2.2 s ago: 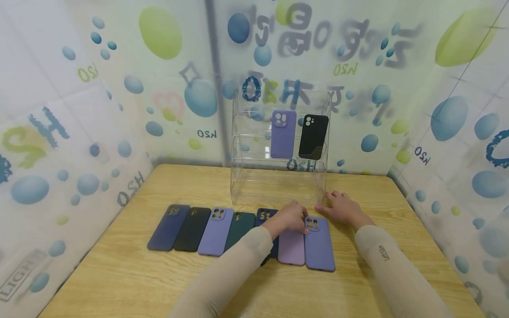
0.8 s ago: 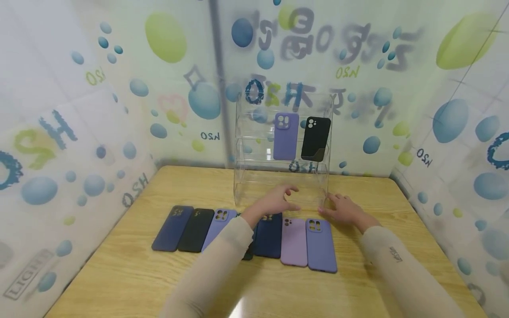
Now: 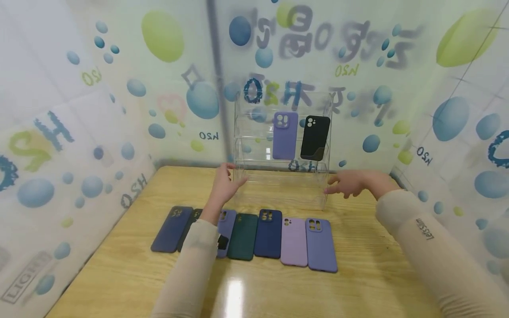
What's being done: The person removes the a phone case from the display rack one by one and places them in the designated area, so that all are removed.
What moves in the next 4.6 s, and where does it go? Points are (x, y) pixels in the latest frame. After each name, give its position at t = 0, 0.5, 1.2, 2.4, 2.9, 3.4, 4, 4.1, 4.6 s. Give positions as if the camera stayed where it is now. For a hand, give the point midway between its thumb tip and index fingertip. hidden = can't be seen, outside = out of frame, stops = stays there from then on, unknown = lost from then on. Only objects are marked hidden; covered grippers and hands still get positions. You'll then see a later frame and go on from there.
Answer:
black phone case: (315, 138) (315, 138) (315, 138) (311, 139) (312, 135) (320, 125) (321, 131) (320, 133) (322, 142)
right hand: (321, 189) (316, 140) (317, 127) (314, 128) (317, 123) (327, 114) (328, 120) (327, 121) (328, 130)

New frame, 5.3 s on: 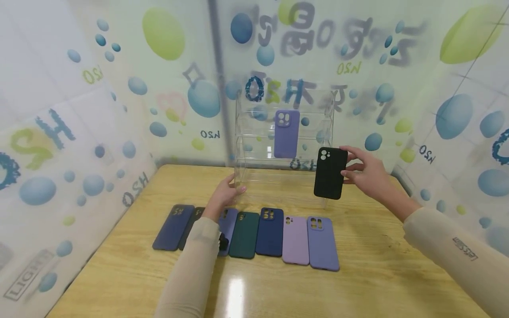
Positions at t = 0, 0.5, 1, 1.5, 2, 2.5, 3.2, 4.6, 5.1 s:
black phone case: (330, 173) (345, 208) (353, 233) (353, 241) (351, 244) (348, 243) (343, 243) stops
right hand: (338, 160) (351, 192) (356, 214) (353, 224) (354, 229) (353, 229) (324, 189) (294, 119) (293, 119)

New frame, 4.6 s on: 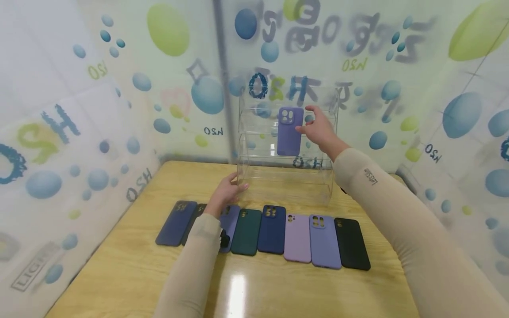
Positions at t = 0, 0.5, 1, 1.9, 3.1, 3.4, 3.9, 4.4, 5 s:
purple phone case: (290, 132) (290, 131) (290, 131) (286, 126) (293, 148) (301, 171) (320, 194) (339, 197) (368, 212)
right hand: (297, 116) (297, 116) (294, 117) (291, 112) (306, 138) (314, 159) (335, 182) (348, 182) (373, 193)

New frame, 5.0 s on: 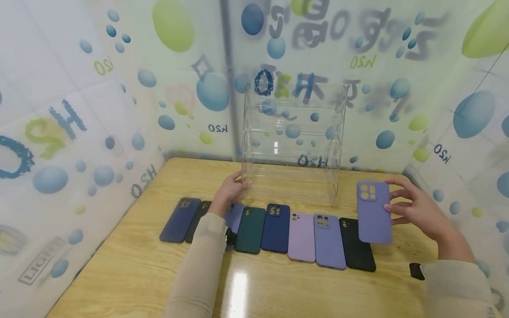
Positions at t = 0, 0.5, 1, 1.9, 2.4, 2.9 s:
purple phone case: (374, 213) (386, 231) (387, 244) (385, 245) (383, 242) (379, 241)
right hand: (380, 193) (386, 211) (387, 227) (385, 229) (383, 226) (380, 226)

